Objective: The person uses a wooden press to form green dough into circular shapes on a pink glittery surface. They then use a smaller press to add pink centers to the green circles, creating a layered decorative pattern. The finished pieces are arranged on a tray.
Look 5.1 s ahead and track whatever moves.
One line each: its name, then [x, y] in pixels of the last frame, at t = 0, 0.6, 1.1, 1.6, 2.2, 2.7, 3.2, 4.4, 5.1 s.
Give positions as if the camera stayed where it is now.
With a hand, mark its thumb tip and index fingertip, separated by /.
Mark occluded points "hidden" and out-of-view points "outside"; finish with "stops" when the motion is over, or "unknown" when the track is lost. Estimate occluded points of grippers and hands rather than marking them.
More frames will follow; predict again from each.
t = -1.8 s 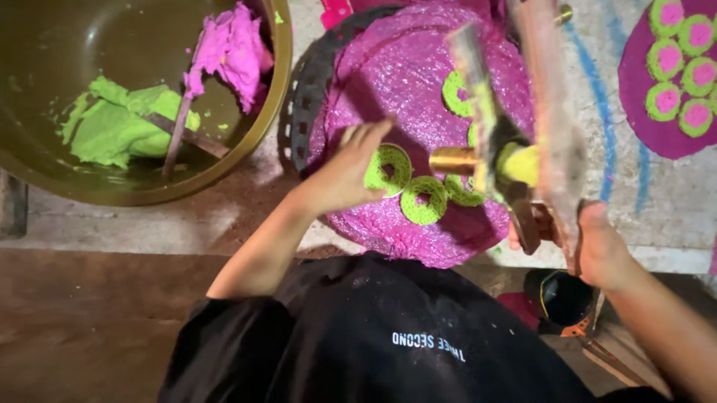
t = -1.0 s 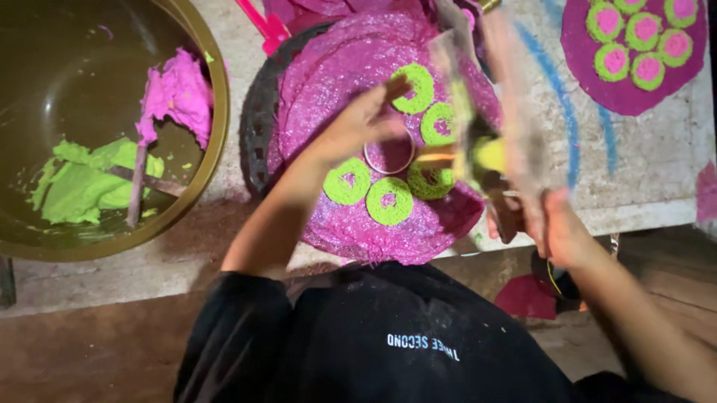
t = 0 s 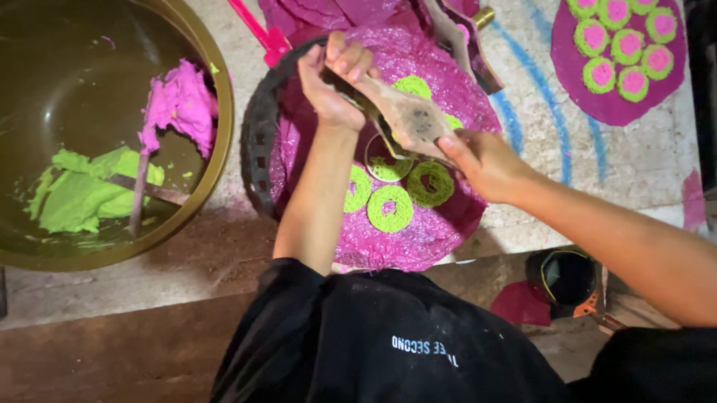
wooden dough press with brass nozzle and green residue: [403, 121] [465, 103] [542, 107] [489, 101] [317, 105] [328, 93] [356, 101] [494, 124] [509, 129]
white ring mold: [389, 158] [389, 158] [389, 138] [336, 127] [319, 135] [319, 135] [319, 135] [316, 128] [342, 78]
left hand: [315, 47]/[331, 61] [385, 83]/[403, 66] [381, 168]/[387, 95] [342, 136]/[326, 83] [205, 44]/[226, 70] [238, 32]/[249, 57] [260, 44]/[279, 56] [315, 149]/[316, 118] [374, 119]/[357, 21]
right hand: [444, 137]/[451, 165] [518, 129]/[512, 159] [601, 146]/[524, 156] [545, 140]/[487, 164] [360, 108]/[387, 143] [367, 96]/[383, 112] [395, 105]/[413, 128] [521, 175]/[476, 172] [519, 185]/[487, 188]

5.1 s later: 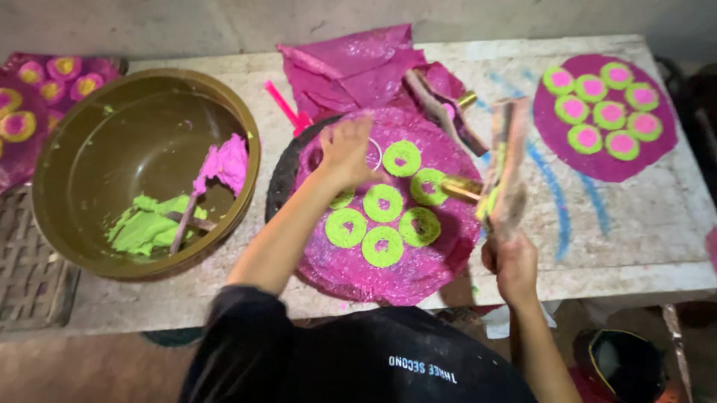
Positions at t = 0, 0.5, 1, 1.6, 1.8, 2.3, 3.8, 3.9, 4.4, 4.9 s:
wooden dough press with brass nozzle and green residue: [501, 188] [364, 345] [127, 310] [21, 226] [29, 229] [60, 199] outside [15, 195] [128, 209] [90, 192]
white ring mold: [364, 154] [378, 159] stops
wooden spatula with green dough: [193, 221] [193, 221] [193, 221] [193, 221] [193, 221] [198, 173] [128, 201] [54, 204] [27, 230] outside
wooden spatula with pink dough: [193, 201] [193, 201] [193, 201] [198, 189] [208, 154] [185, 151] stops
left hand: [388, 184]/[374, 114] [397, 378]/[415, 368] [106, 333]/[140, 321] [57, 252]/[47, 233] [60, 249]/[44, 228] [81, 201]/[56, 182] outside [7, 200]/outside [108, 218]/[125, 194] [96, 208]/[99, 171]
right hand: [514, 235]/[491, 242] [418, 365]/[412, 290] [248, 323]/[260, 282] [207, 220]/[229, 207] [255, 156]/[250, 147] [242, 175]/[242, 166] [186, 201]/[186, 193] [147, 197]/[144, 183] [120, 245]/[94, 228] [68, 223]/[53, 201]

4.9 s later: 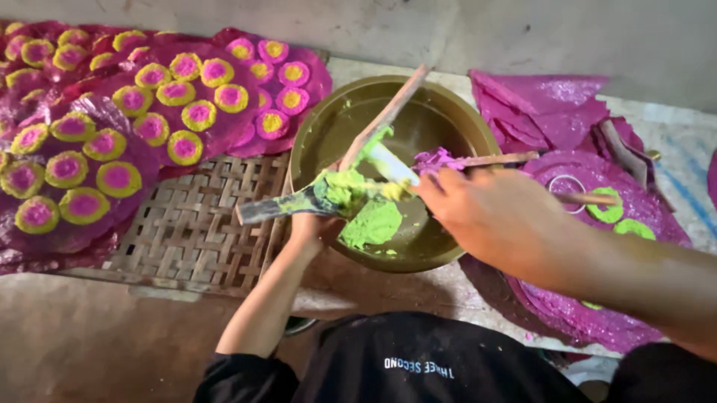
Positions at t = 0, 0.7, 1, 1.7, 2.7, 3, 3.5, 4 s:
wooden dough press with brass nozzle and green residue: [345, 179] [342, 160] [309, 147] [323, 134] [357, 152] [363, 170] [338, 183] [343, 181]
wooden spatula with green dough: [470, 194] [352, 152] [390, 182] [382, 179] [434, 166] [445, 179] [491, 213] [487, 211]
left hand: [356, 195]/[350, 161] [355, 176]/[348, 153] [330, 162]/[325, 146] [336, 154]/[311, 126] [342, 159]/[333, 115] [365, 185]/[348, 143] [351, 200]/[346, 177] [355, 211]/[341, 164]
right hand: [450, 207]/[427, 185] [404, 201]/[371, 159] [420, 206]/[406, 192] [398, 205]/[387, 174] [448, 182]/[439, 163] [446, 188]/[439, 181] [471, 227]/[458, 207] [470, 233]/[459, 213]

